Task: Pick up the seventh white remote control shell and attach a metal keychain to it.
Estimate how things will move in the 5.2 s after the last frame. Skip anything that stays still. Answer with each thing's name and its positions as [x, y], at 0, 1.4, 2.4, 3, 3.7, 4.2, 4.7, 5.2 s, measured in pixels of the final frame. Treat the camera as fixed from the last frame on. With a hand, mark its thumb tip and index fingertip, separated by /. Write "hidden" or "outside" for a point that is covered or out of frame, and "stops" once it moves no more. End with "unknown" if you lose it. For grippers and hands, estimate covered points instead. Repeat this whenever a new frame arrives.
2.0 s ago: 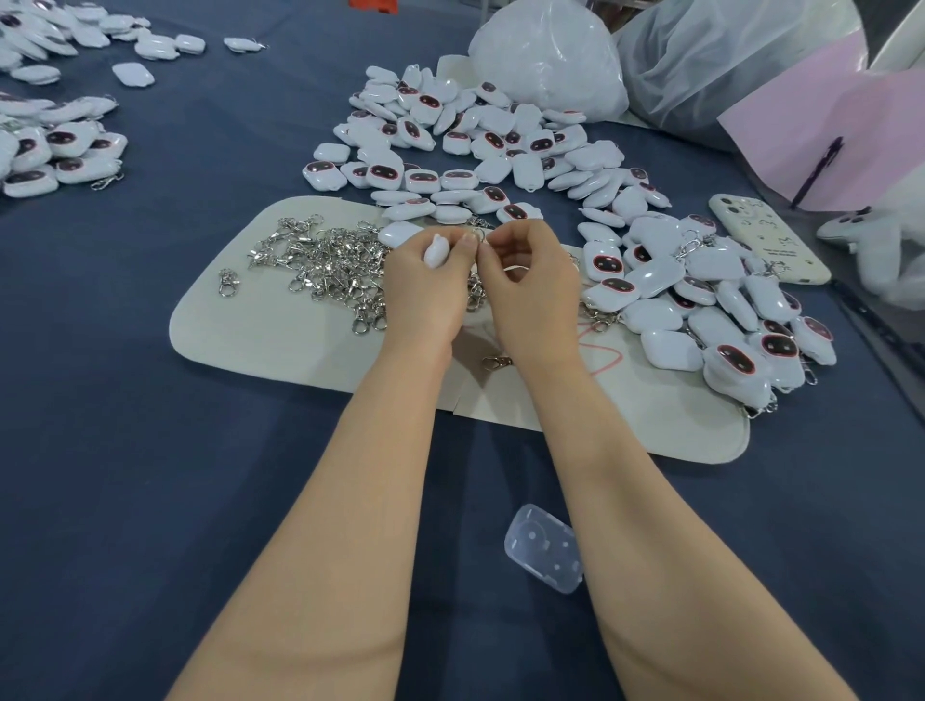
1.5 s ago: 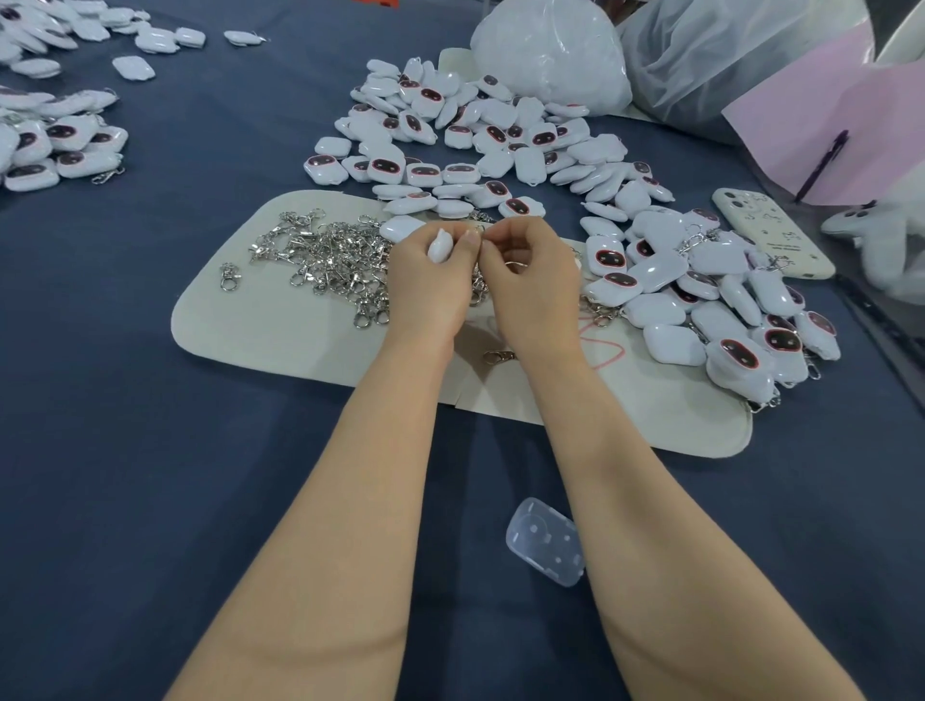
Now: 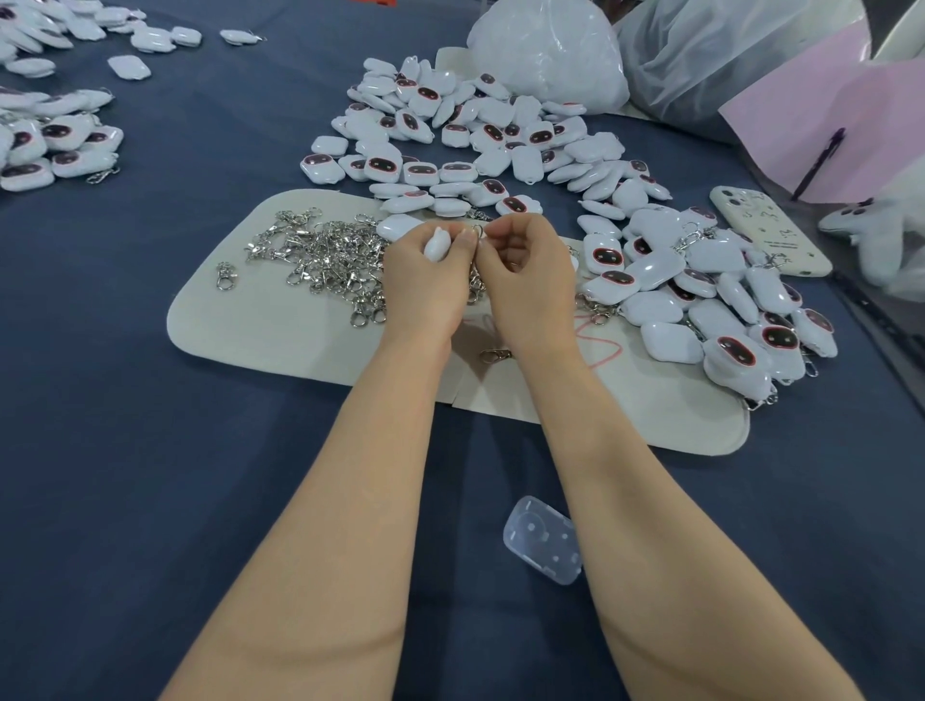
white remote control shell: [437, 246] [449, 246] [475, 248] [463, 257] [457, 253] [452, 250] hidden hidden
metal keychain clasp with ring: [480, 234] [500, 242] [508, 250] [493, 252] [486, 267] [481, 277] [483, 257] [479, 247]
left hand: [467, 230]/[473, 228] [490, 235]/[488, 234] [482, 237]/[483, 229] [482, 248]/[484, 234] [450, 241]/[462, 252] [456, 240]/[458, 239] [472, 252]/[473, 252] [465, 241]/[464, 242]
right hand: [479, 238]/[486, 228] [511, 236]/[513, 235] [520, 242]/[520, 237] [501, 250]/[497, 250] [496, 271]/[484, 269] [494, 263]/[491, 261] [489, 247]/[488, 245] [488, 245]/[487, 239]

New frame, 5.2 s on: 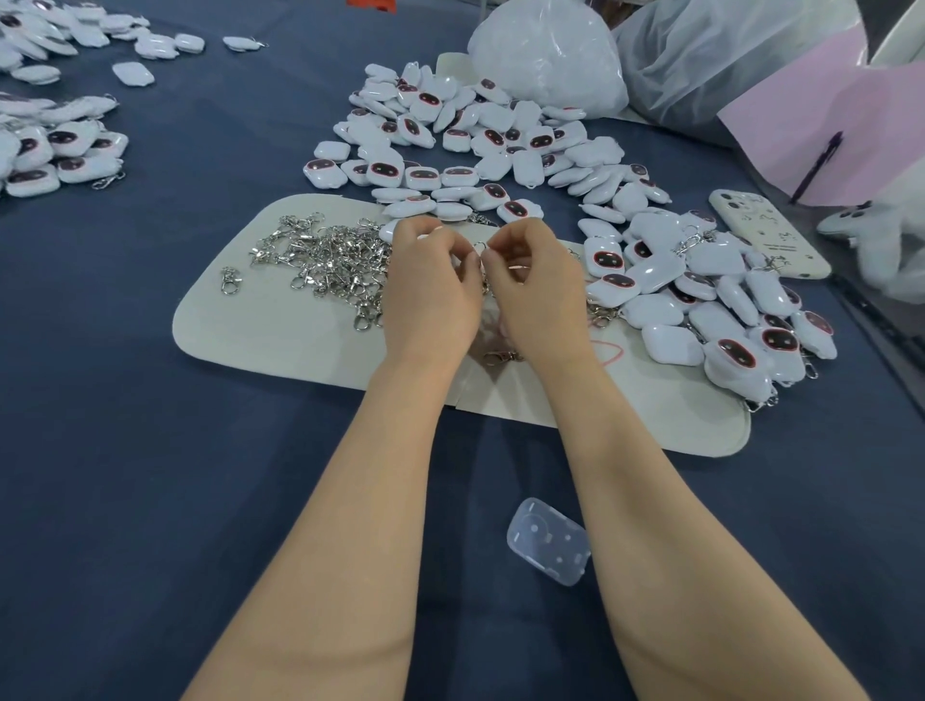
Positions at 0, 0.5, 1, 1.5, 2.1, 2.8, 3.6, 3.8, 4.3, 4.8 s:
right hand: [491, 250]/[489, 243] [480, 261]/[482, 254] [485, 258]/[483, 247] [480, 259]/[482, 239] [487, 252]/[486, 243] [481, 256]/[483, 248] [482, 255]/[484, 244] [483, 252]/[487, 243] [477, 261]/[476, 250] [483, 261]/[479, 259]

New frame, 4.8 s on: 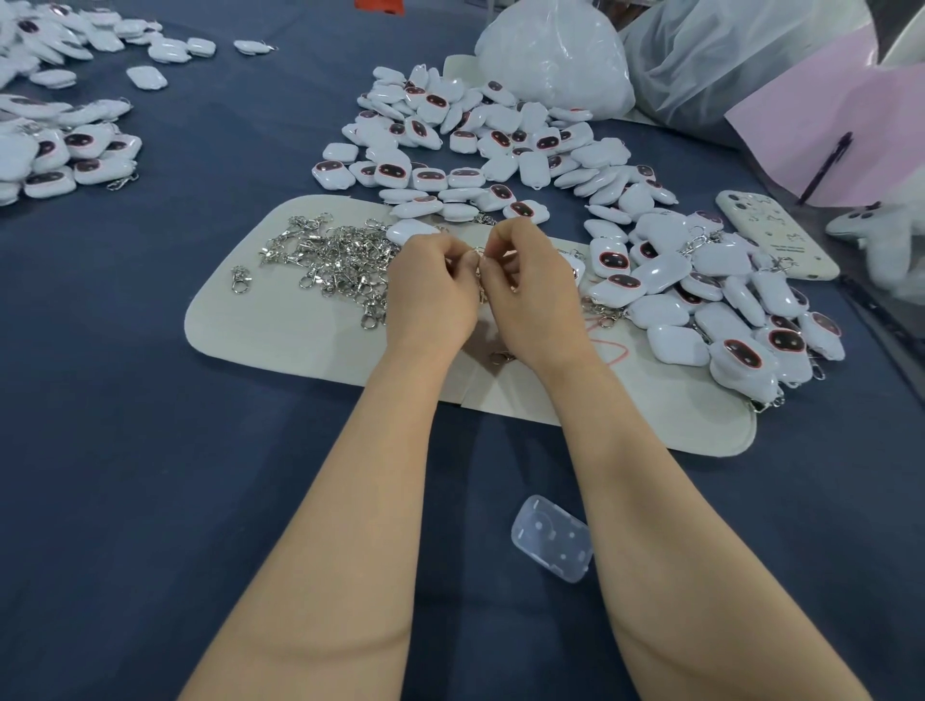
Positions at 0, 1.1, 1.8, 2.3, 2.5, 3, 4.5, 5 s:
left hand: [465, 248]/[475, 259] [484, 259]/[474, 238] [488, 268]/[482, 241] [487, 267]/[478, 240] [487, 267]/[476, 240] [481, 267]/[473, 237] [476, 253]/[480, 255] [468, 246]/[474, 251]
right hand: [488, 261]/[484, 259] [505, 253]/[504, 252] [507, 258]/[504, 255] [500, 268]/[499, 265] [503, 265]/[501, 264] [501, 260]/[504, 262] [500, 256]/[499, 255] [488, 257]/[494, 246]

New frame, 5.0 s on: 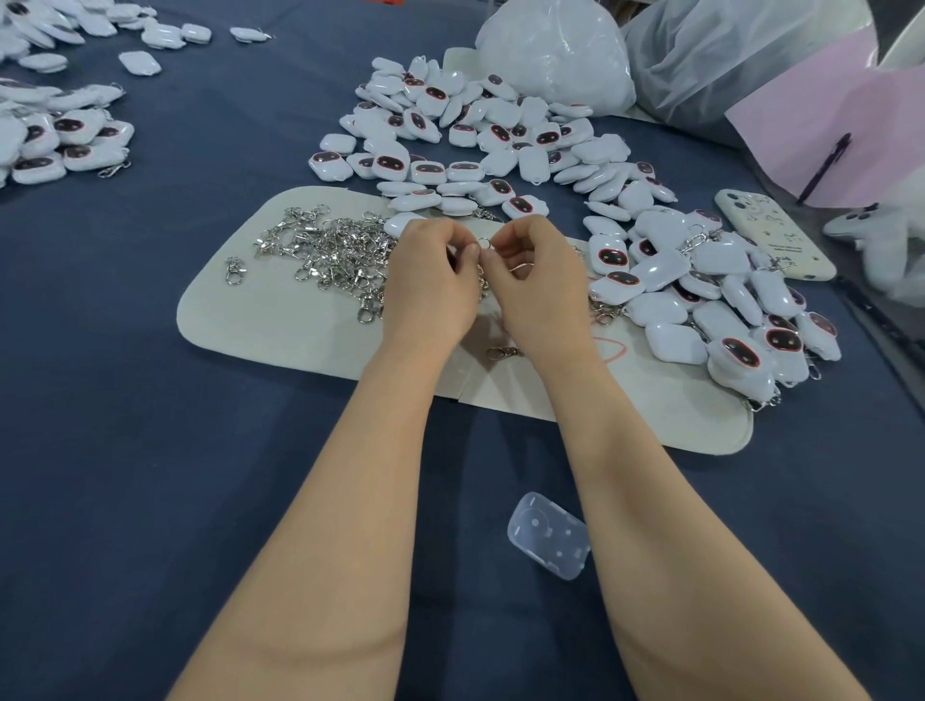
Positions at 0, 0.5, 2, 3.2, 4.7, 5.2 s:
white remote control shell: [452, 256] [453, 254] [476, 256] [473, 258] [455, 240] [462, 245]
metal keychain clasp with ring: [484, 246] [483, 244] [504, 252] [493, 242] [493, 236] [493, 244]
left hand: [467, 240]/[473, 245] [462, 237]/[469, 241] [499, 256]/[484, 223] [474, 250]/[469, 231] [459, 243]/[454, 222] [454, 240]/[455, 234]
right hand: [487, 251]/[493, 240] [487, 252]/[490, 241] [512, 246]/[505, 241] [503, 244]/[495, 230] [509, 238]/[496, 234] [493, 250]/[486, 229]

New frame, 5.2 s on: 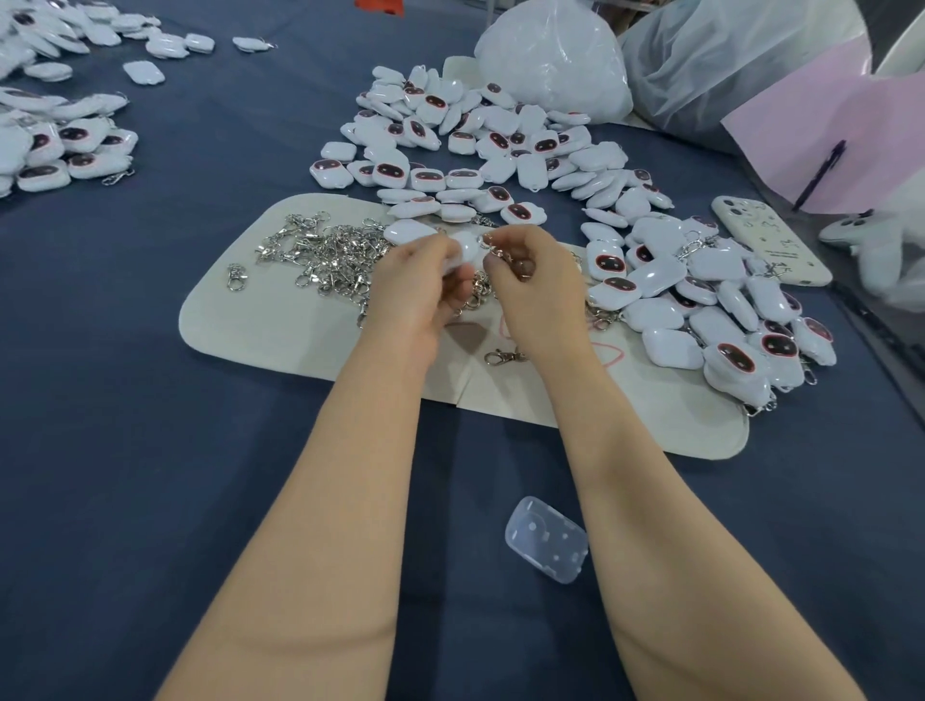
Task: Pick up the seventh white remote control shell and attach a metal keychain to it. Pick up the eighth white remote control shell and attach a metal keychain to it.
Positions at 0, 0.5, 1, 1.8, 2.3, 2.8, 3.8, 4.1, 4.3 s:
white remote control shell: [461, 252] [464, 246] [457, 234] [463, 243] [468, 236] [515, 241] [584, 256] [721, 202] hidden
metal keychain clasp with ring: [491, 250] [494, 230] [493, 243] [502, 240] [514, 262] [526, 283] [566, 286] [691, 190] hidden
left hand: [453, 247]/[454, 241] [468, 243]/[463, 246] [468, 239]/[471, 200] [469, 241]/[459, 221] [481, 238]/[490, 205] [423, 209]/[443, 211] [386, 232]/[396, 218] [387, 237]/[394, 222] [392, 240]/[399, 221]
right hand: [492, 256]/[485, 235] [503, 232]/[496, 227] [509, 249]/[497, 254] [513, 236]/[509, 230] [510, 257]/[499, 259] [536, 225]/[528, 225] [616, 226]/[609, 223] [699, 220]/[756, 189] [602, 207]/[611, 165]

